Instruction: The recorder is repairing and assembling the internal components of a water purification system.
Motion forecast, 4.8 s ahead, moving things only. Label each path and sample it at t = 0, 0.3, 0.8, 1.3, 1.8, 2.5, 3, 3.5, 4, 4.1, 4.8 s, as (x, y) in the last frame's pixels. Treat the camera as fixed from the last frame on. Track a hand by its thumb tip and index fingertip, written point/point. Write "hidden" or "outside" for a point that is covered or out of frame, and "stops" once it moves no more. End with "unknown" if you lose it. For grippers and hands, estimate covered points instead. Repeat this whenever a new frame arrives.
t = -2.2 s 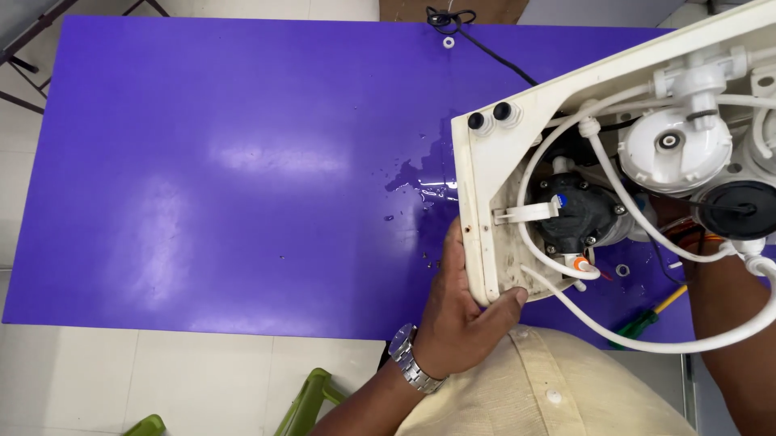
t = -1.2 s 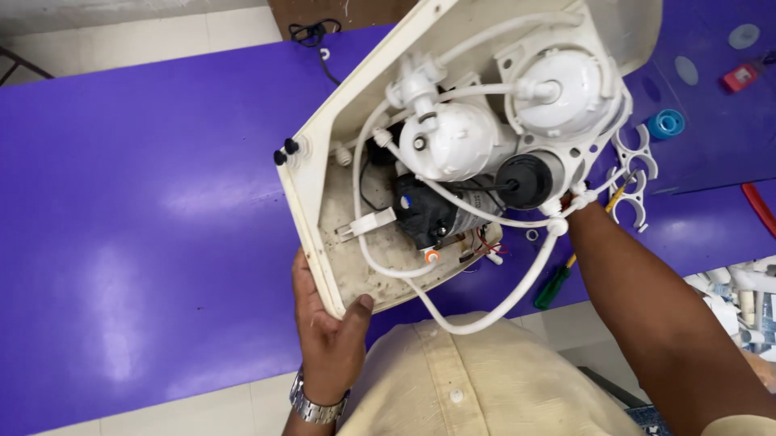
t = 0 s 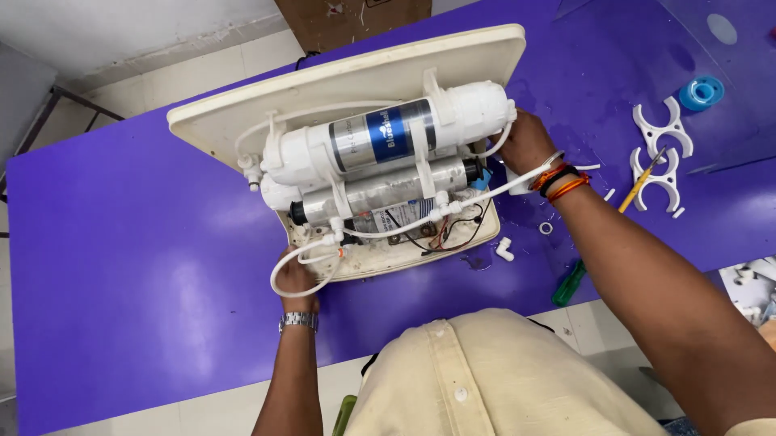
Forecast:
open cream water purifier unit: (364, 163) (369, 159) (370, 146) (365, 138) (360, 147) (365, 150) (367, 141) (359, 142) (364, 145) stops
white cylindrical float valve: (519, 183) (519, 183) (519, 183) (567, 234) (491, 296) (458, 277) (457, 273) (468, 274) (472, 280) (469, 280) (454, 280)
left hand: (293, 250)/(305, 252) (285, 247)/(299, 254) (279, 239)/(289, 245) (278, 249)/(289, 250) (277, 250)/(286, 251) (282, 255)/(291, 256) (278, 252)/(288, 248) (280, 248)/(283, 248) (279, 253)/(285, 250) (280, 253)/(286, 250) (301, 268)/(270, 287)
right hand: (488, 131)/(490, 121) (485, 128)/(485, 123) (483, 130)/(489, 131) (582, 169)/(556, 186) (508, 276)/(486, 269) (489, 259)/(484, 239) (492, 251)/(483, 237) (502, 247)/(486, 238) (518, 239)/(489, 235) (520, 241)/(489, 237) (513, 241)/(490, 242)

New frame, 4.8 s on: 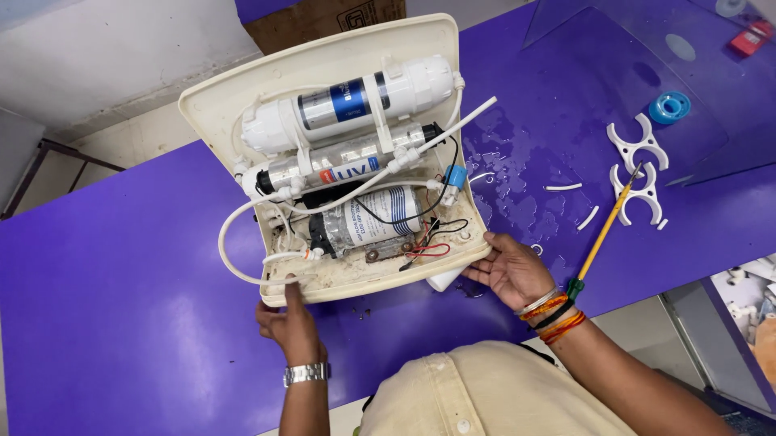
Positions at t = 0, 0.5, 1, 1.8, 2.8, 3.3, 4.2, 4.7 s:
small white plastic ring nut: (536, 249) (536, 249) (536, 249) (536, 249) (469, 234) (461, 235) (466, 217) (458, 241)
left hand: (292, 280)/(264, 303) (394, 269)/(418, 265) (411, 254)/(420, 244) (414, 252)/(434, 252) (420, 260)/(432, 254) stops
right hand: (492, 233)/(471, 237) (489, 232)/(470, 238) (496, 233)/(469, 237) (465, 250)/(462, 237) (469, 234)/(465, 225) (464, 243)/(456, 230) (466, 228)/(457, 216) (458, 243)/(454, 234)

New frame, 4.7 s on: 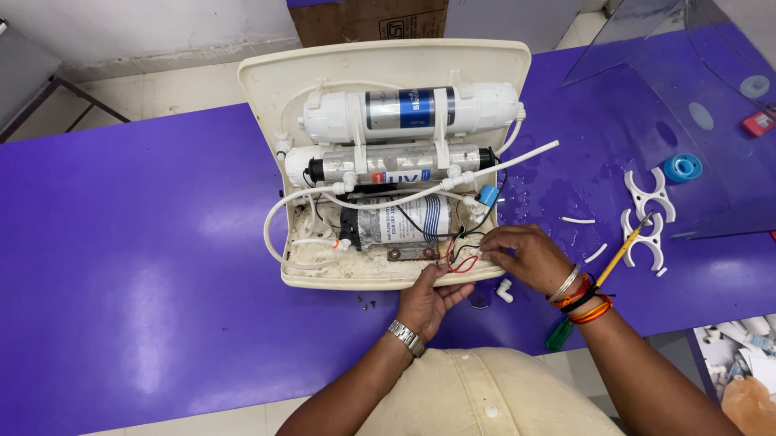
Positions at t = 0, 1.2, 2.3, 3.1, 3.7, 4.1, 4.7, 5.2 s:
left hand: (443, 265)/(454, 263) (442, 264)/(452, 262) (440, 261)/(442, 256) (437, 268)/(441, 285) (481, 269)/(500, 306) (483, 299)/(488, 319) (455, 251)/(470, 283) (392, 265)/(383, 284)
right hand: (487, 256)/(484, 247) (480, 254)/(491, 248) (488, 248)/(481, 247) (487, 246)/(479, 250) (519, 232)/(431, 241) (524, 231)/(427, 236) (526, 221)/(433, 212) (592, 267)/(547, 248)

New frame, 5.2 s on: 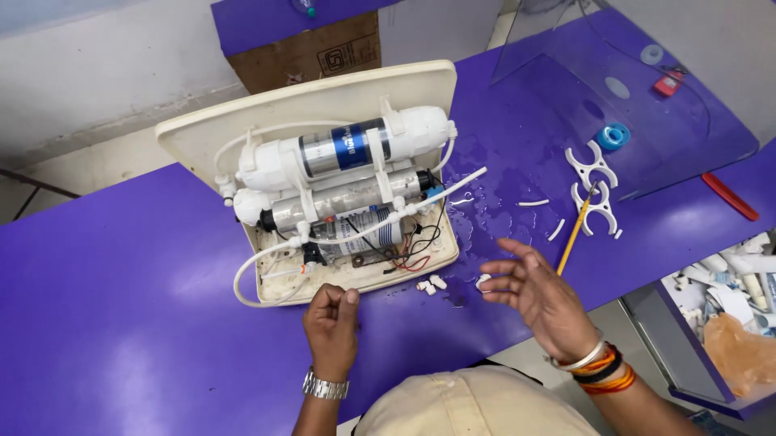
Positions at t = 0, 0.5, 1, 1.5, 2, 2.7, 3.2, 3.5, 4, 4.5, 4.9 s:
left hand: (352, 291)/(347, 311) (352, 283)/(332, 259) (318, 296)/(305, 283) (260, 358)/(237, 332) (349, 253)/(350, 245) (431, 274)/(428, 252) (422, 280)/(401, 240) (394, 294)/(388, 276) (331, 258)/(308, 244) (299, 236)/(299, 232) (291, 221)/(300, 212)
right hand: (534, 255)/(494, 243) (710, 145)/outside (577, 85)/(608, 51) (444, 216)/(438, 195) (434, 227)/(441, 217) (423, 236)/(425, 229) (412, 233)/(417, 226) (410, 237)/(415, 230) (407, 240)/(420, 221) (415, 237)/(427, 220) (414, 224)/(427, 219)

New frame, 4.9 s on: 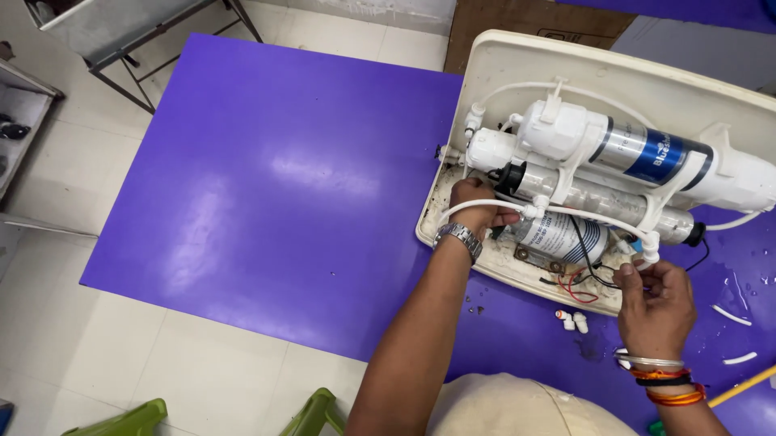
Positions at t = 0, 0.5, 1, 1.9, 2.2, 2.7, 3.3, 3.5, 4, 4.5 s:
white flexible tube with elbow connector: (649, 245) (651, 248) (652, 250) (638, 247) (640, 247) (641, 249) (643, 251) (644, 250) (636, 239) (618, 244)
left hand: (491, 185)/(498, 181) (499, 179)/(495, 178) (538, 211)/(541, 210) (577, 279)/(579, 281) (586, 284)/(587, 291) (572, 273)/(571, 277) (498, 190)/(499, 184) (517, 200)/(509, 189) (547, 208)/(552, 210) (581, 216)/(567, 201)
right hand: (625, 266)/(641, 270) (635, 265)/(642, 269) (621, 268)/(624, 267) (632, 275)/(626, 270) (630, 278)/(626, 274) (613, 272)/(608, 269) (635, 270)/(646, 266) (631, 264)/(641, 266) (621, 258)/(631, 257) (630, 249)/(626, 236)

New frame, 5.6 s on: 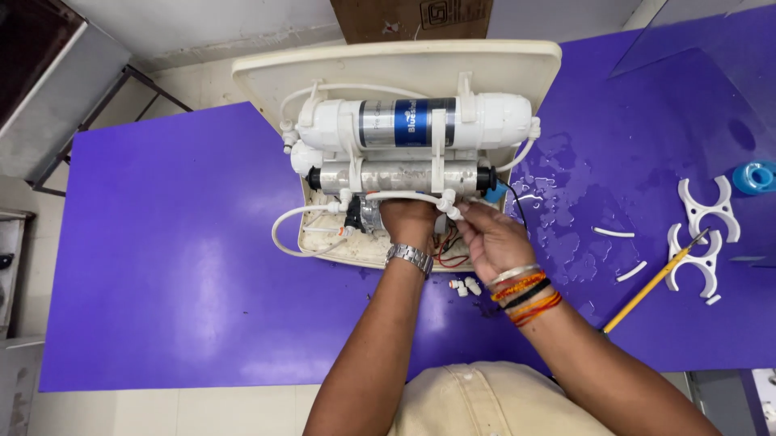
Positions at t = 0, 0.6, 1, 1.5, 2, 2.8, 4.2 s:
white flexible tube with elbow connector: (447, 203) (451, 200) (450, 202) (458, 198) (457, 202) (463, 204) (469, 196)
left hand: (437, 187)/(425, 179) (436, 194)/(431, 185) (430, 189)/(429, 185) (429, 193)/(429, 182) (432, 192)/(431, 189) (425, 203)/(408, 193) (423, 260)/(425, 262)
right hand: (469, 209)/(464, 201) (475, 200)/(467, 196) (472, 200)/(463, 204) (475, 199)/(463, 198) (466, 200)/(461, 205) (471, 195)/(463, 194) (530, 276)/(511, 268)

